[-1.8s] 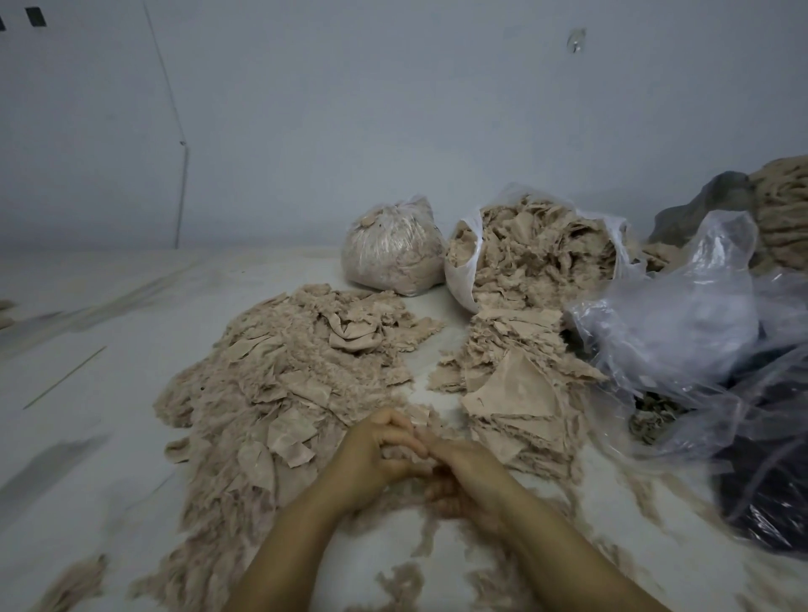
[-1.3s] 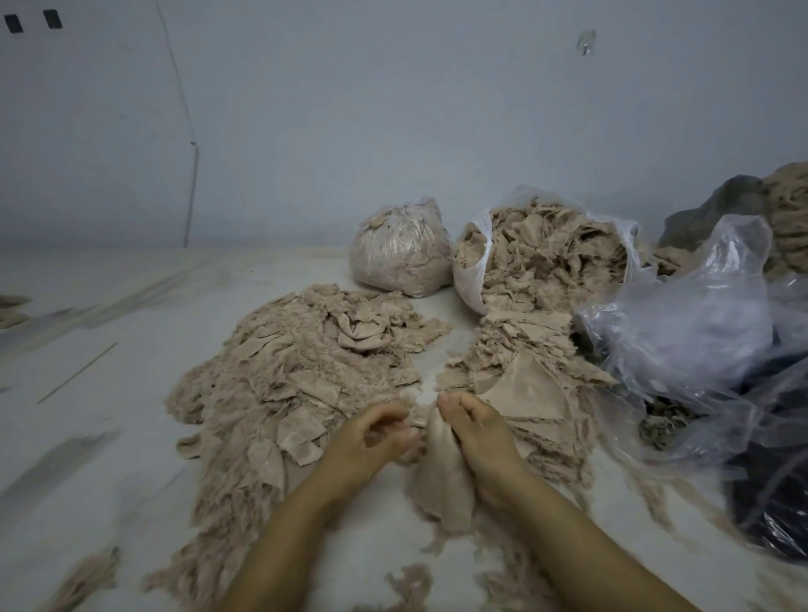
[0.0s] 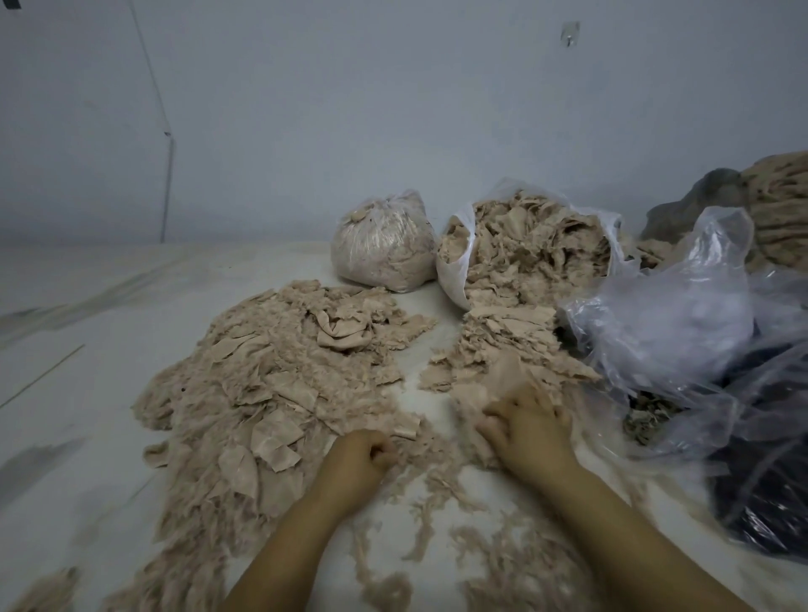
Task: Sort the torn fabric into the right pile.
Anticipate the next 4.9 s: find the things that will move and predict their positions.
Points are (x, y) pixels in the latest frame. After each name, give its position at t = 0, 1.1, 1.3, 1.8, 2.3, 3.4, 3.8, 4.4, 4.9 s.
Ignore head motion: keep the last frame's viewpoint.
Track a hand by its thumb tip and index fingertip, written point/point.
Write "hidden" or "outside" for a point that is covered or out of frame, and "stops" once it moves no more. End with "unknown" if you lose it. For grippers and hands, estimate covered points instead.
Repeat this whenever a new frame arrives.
beige fabric scrap: hidden (378, 453) (384, 463) (383, 451) (376, 406) (411, 473) (388, 463) (421, 441) (420, 417)
left hand: (392, 453)/(398, 463) (366, 456)/(354, 397) (308, 430)/(325, 428) (376, 429)/(383, 421) (356, 371)/(360, 386) (397, 432)/(391, 459) (378, 422)/(371, 448) (342, 394)/(336, 433) (390, 395)/(402, 409)
right hand: (485, 411)/(483, 401) (386, 437)/(393, 451) (424, 429)/(430, 444) (380, 429)/(383, 418) (389, 383)/(379, 400) (446, 419)/(451, 463) (495, 469)/(486, 494) (441, 388)/(438, 417) (440, 389)/(437, 397)

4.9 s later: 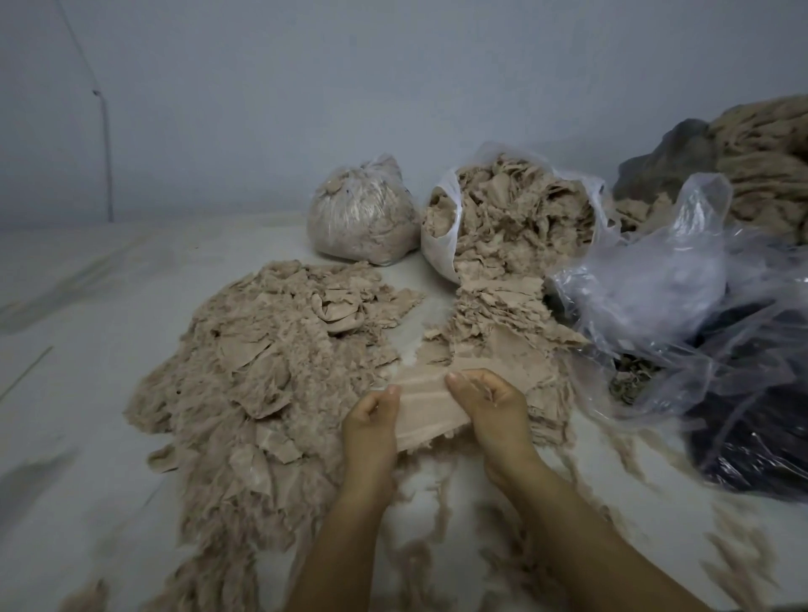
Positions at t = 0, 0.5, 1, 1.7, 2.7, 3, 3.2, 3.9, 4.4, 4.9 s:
beige fabric scrap: (432, 406) (496, 365) stops
beige fabric scrap: hidden hidden (376, 422) (391, 457) (426, 459) (418, 458) (405, 446) (403, 446) (381, 437) (358, 432)
left hand: (397, 384)/(410, 396) (353, 427)/(325, 411) (361, 422)/(369, 388) (387, 406)/(380, 436) (418, 426)/(419, 433) (425, 413)/(409, 436) (390, 404)/(400, 424) (385, 394)/(413, 407) (370, 384)/(389, 396) (336, 376)/(354, 382)
right hand: (446, 375)/(444, 383) (458, 373)/(466, 357) (394, 414)/(393, 442) (387, 432)/(394, 425) (426, 411)/(418, 430) (418, 424)/(419, 404) (432, 412)/(449, 413) (410, 428)/(415, 436) (419, 419)/(408, 437) (436, 415)/(423, 439)

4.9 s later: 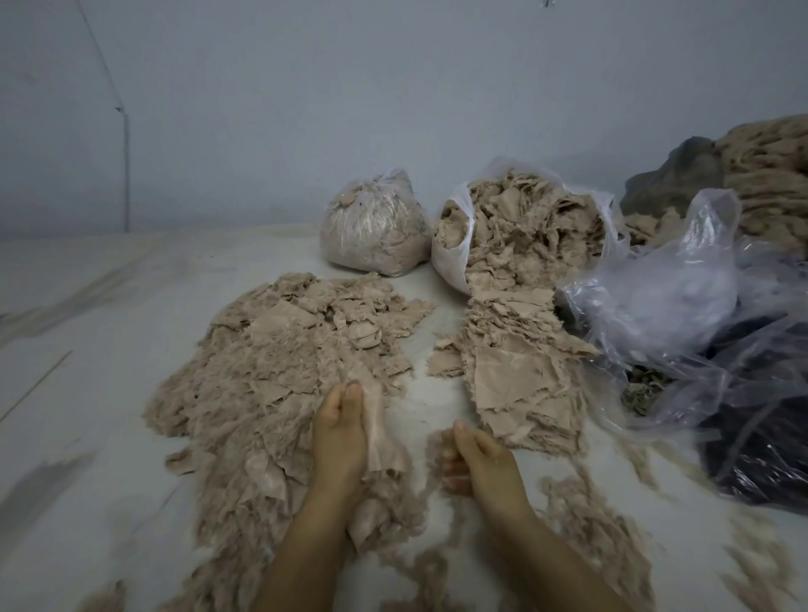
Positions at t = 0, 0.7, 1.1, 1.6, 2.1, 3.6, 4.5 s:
beige fabric scrap: (376, 435) (446, 426) (433, 408) (505, 383) (505, 383) (505, 383) hidden
beige fabric scrap: hidden hidden hidden (360, 470) (403, 464) (409, 470) (460, 420)
left hand: (353, 381)/(371, 387) (343, 383)/(360, 392) (374, 383)/(387, 408) (317, 441)/(337, 444) (360, 415)/(376, 413) (397, 407)/(396, 434) (362, 400)/(336, 447)
right hand: (451, 421)/(439, 444) (438, 392)/(433, 407) (447, 375)/(442, 377) (414, 406)/(425, 418) (422, 421)/(425, 418) (447, 441)/(449, 455) (479, 367)/(470, 389)

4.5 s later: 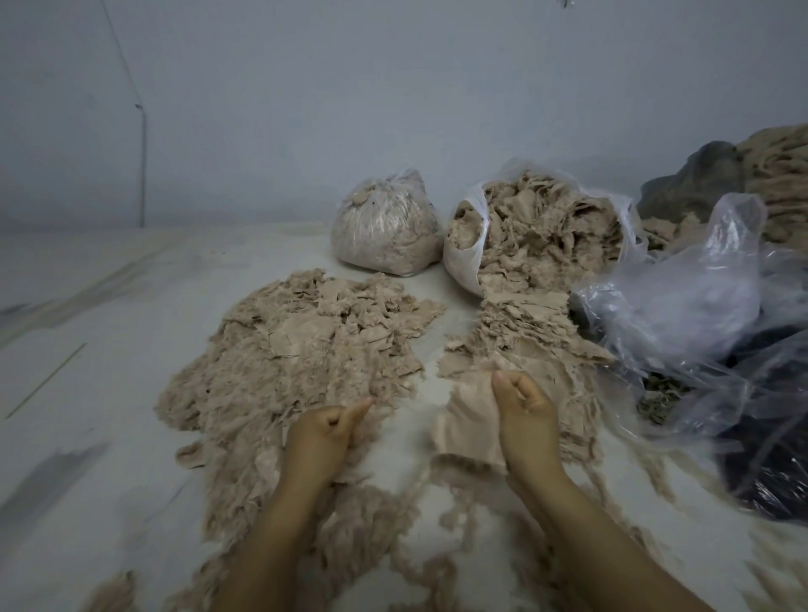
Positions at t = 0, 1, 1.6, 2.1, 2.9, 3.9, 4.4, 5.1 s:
beige fabric scrap: (473, 423) (520, 381) stops
beige fabric scrap: hidden hidden (370, 440) (390, 448) (366, 423) (378, 438) (422, 442) (428, 432)
left hand: (374, 399)/(347, 446) (369, 420)/(357, 424) (363, 400)/(376, 398) (377, 420)/(385, 401) (379, 389)/(377, 389) (340, 389)/(361, 389) (426, 395)/(424, 399) (401, 384)/(417, 400)
right hand: (493, 370)/(483, 391) (519, 355)/(533, 342) (398, 423)/(399, 436) (402, 409)/(389, 428) (399, 447)/(416, 409) (462, 420)/(457, 462) (433, 411)/(408, 422) (439, 411)/(443, 409)

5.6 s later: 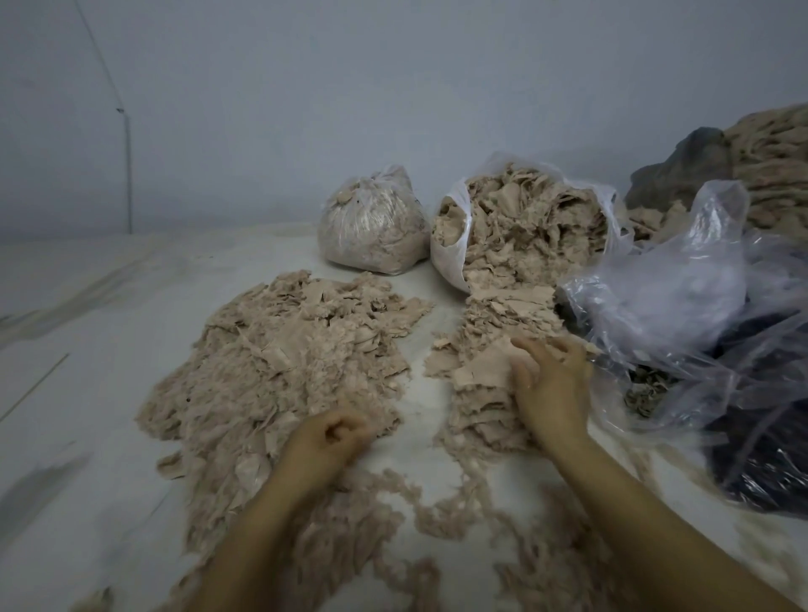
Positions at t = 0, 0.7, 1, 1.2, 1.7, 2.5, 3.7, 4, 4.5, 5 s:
beige fabric scrap: hidden hidden hidden (335, 471) (375, 506) (404, 513) (405, 526) (375, 528) (435, 499) (478, 378)
left hand: (374, 426)/(367, 438) (333, 482)/(333, 497) (304, 435)/(312, 429) (367, 496)/(331, 460) (343, 449)/(337, 439) (397, 447)/(416, 454) (381, 437)/(388, 463) (356, 432)/(369, 436) (335, 433)/(358, 459) (325, 430)/(324, 451)
right hand: (519, 355)/(513, 340) (389, 502)/(388, 478) (402, 465)/(397, 483) (392, 464)/(397, 479) (388, 469)/(413, 503) (411, 451)/(404, 467) (407, 452)/(403, 473) (440, 468)/(447, 495) (434, 444)/(436, 478) (510, 339)/(498, 352)

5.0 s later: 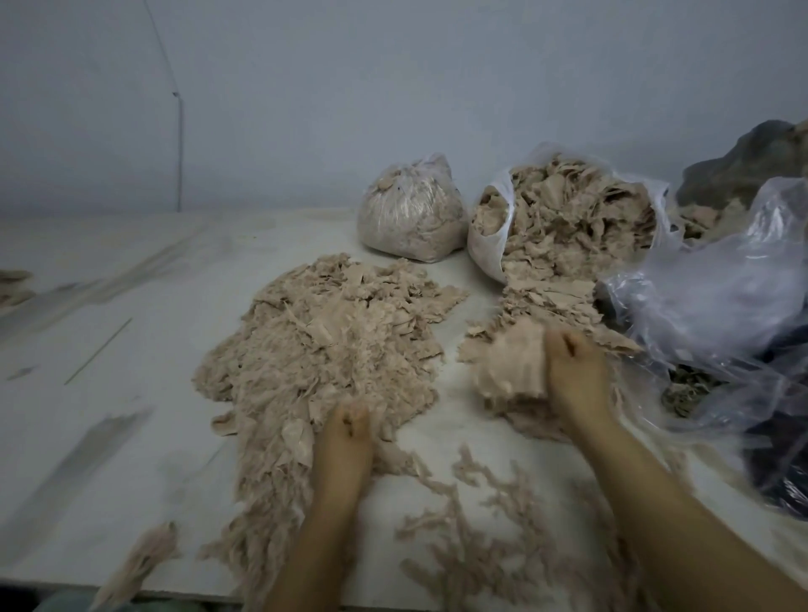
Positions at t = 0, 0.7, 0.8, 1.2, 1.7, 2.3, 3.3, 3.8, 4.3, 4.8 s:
beige fabric scrap: (515, 363) (535, 363) stops
beige fabric scrap: hidden (417, 461) (430, 459) (423, 453) (461, 454) (448, 477) (418, 451) (426, 436) (438, 445) (451, 449)
left hand: (365, 402)/(363, 421) (388, 410)/(403, 401) (384, 416)/(395, 397) (364, 397)/(382, 395) (358, 393)/(366, 400) (445, 425)/(457, 444) (423, 401)/(432, 411) (401, 400)/(410, 395) (385, 406)/(405, 425) (441, 402)/(453, 427)
right hand: (549, 328)/(536, 341) (428, 452)/(450, 472) (448, 442)/(468, 468) (448, 424)/(452, 438) (471, 414)/(486, 447) (456, 416)/(476, 450) (421, 432)/(427, 437) (455, 421)/(446, 427) (490, 394)/(473, 425) (476, 390)/(476, 430)

